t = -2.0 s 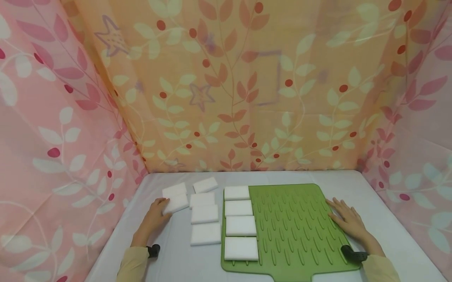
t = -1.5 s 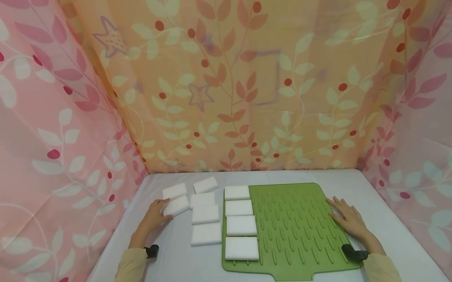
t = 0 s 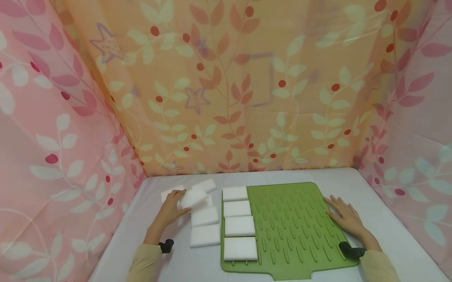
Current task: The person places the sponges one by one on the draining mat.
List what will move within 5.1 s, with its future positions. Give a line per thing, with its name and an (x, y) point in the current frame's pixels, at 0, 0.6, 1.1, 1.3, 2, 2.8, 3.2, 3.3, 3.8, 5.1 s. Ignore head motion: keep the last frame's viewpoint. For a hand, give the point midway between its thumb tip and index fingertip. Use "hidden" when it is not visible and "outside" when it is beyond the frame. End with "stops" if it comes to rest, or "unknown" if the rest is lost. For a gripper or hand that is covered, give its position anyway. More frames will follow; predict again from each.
white rectangular sponge: (192, 197) (207, 195) (216, 195) (221, 195) (242, 193) (259, 191) (262, 191) stops
left hand: (186, 201) (202, 199) (211, 199) (215, 198) (236, 196) (253, 194) (257, 192) (258, 192) (258, 192) (210, 188)

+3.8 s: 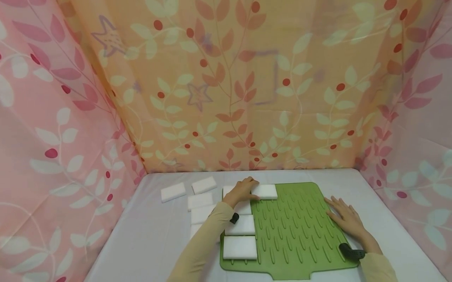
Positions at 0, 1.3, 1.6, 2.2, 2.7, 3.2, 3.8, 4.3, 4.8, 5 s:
white rectangular sponge: (173, 192) (173, 192) (173, 192) (173, 192) (173, 192) (174, 191) (174, 192) (178, 192) (185, 191) (191, 192)
left hand: (259, 192) (210, 186) (197, 186) (174, 189) (168, 191) (164, 195) (167, 196) (170, 196) (178, 196) (183, 196)

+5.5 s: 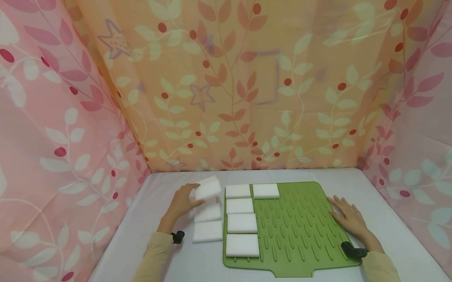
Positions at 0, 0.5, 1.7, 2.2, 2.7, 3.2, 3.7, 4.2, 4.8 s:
white rectangular sponge: (208, 190) (222, 192) (255, 199) (266, 200) (269, 203) stops
left hand: (201, 194) (215, 196) (248, 200) (259, 201) (263, 204) (263, 205) (261, 204) (250, 201) (231, 207)

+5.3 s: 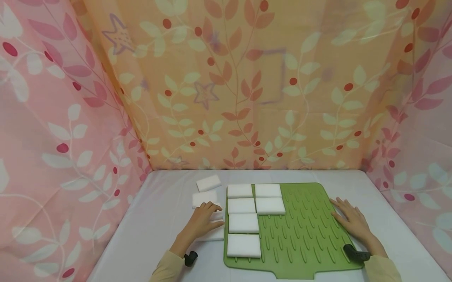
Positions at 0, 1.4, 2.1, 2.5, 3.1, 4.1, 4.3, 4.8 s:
white rectangular sponge: (214, 234) (211, 231) (208, 224) (212, 217) (227, 217) (252, 218) (258, 217) (267, 218)
left hand: (222, 218) (212, 234) (209, 226) (212, 220) (228, 219) (254, 219) (259, 219) (269, 220)

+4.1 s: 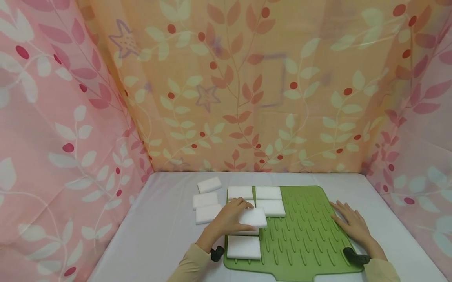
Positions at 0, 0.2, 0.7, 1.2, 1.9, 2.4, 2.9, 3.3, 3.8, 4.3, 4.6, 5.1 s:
white rectangular sponge: (252, 219) (258, 219) (267, 219) (276, 221) (278, 225) (277, 226) stops
left hand: (254, 220) (259, 220) (269, 221) (278, 223) (281, 225) (280, 227) (280, 229) (276, 221) (260, 214) (238, 211) (226, 214) (212, 214)

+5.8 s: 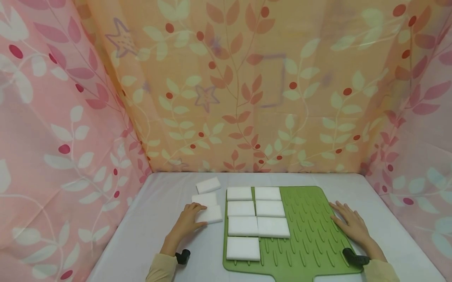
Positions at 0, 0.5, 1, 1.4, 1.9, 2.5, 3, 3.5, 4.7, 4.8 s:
white rectangular sponge: (209, 214) (210, 214) (210, 215) (210, 215) (210, 215) (208, 209) (219, 212) (233, 220) (272, 241) (275, 242)
left hand: (205, 217) (206, 218) (206, 219) (205, 218) (205, 219) (205, 214) (216, 215) (230, 221) (270, 242) (272, 243)

